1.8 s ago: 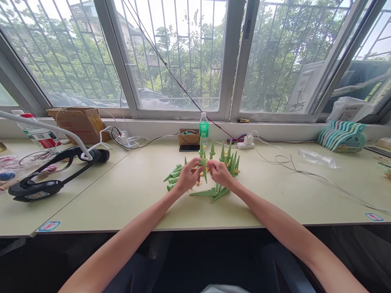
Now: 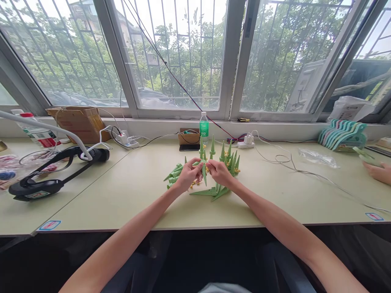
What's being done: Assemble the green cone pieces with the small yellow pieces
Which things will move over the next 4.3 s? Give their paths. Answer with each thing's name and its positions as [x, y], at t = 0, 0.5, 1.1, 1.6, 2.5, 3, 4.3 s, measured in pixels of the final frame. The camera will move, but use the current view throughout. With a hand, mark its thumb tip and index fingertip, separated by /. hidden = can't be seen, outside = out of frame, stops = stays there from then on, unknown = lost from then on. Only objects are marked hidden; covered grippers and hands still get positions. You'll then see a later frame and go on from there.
green cone piece: [204, 172] [205, 172] [204, 172] [203, 173] [201, 172] [201, 163] [202, 175]
left hand: [206, 164]/[203, 164] [206, 164]/[203, 162] [206, 164]/[204, 164] [207, 163]/[207, 161] [206, 163]/[206, 160] [208, 165]/[206, 162] [206, 172]/[203, 174]

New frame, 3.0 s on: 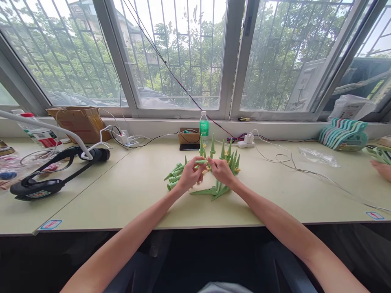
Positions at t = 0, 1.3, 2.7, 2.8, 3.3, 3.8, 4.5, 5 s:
green cone piece: [200, 163] [202, 175] hidden hidden [202, 173] stops
left hand: [208, 165]/[206, 161] [206, 171]/[203, 174] [206, 176]/[208, 178] [206, 175]/[209, 176] [205, 167]/[206, 170] [203, 162]/[200, 165] [203, 162]/[200, 165] [199, 159]/[197, 159]
right hand: [208, 158]/[215, 170] [208, 162]/[212, 171] [209, 169]/[210, 175] [209, 169]/[210, 175] [208, 162]/[211, 169] [204, 165]/[207, 171] [204, 164]/[203, 167] [208, 161]/[207, 162]

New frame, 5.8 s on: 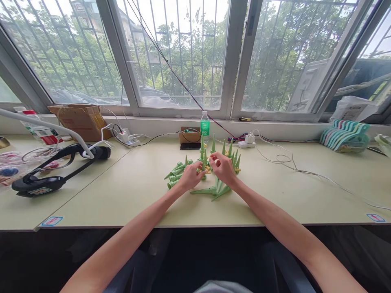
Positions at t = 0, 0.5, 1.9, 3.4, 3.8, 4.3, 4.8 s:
green cone piece: [203, 173] [202, 173] [196, 161] stops
left hand: [207, 171]/[204, 171] [206, 171]/[202, 174] [201, 159]/[200, 161] [206, 163]/[203, 163] stops
right hand: [210, 158]/[209, 159] [210, 160]/[208, 160] [210, 161]/[208, 164] [207, 162]/[205, 166] [206, 163]/[205, 167] stops

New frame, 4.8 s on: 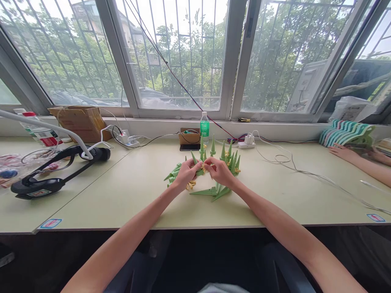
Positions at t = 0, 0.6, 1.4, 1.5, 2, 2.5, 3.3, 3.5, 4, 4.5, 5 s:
right hand: [205, 165]/[205, 167] [204, 164]/[209, 171] [206, 162]/[210, 170] [205, 163]/[207, 167] [205, 165]/[206, 168] [206, 161]/[211, 170] [205, 164]/[213, 173] [206, 162]/[212, 172] [206, 165]/[208, 170] [206, 163]/[211, 172] [208, 161]/[214, 171]

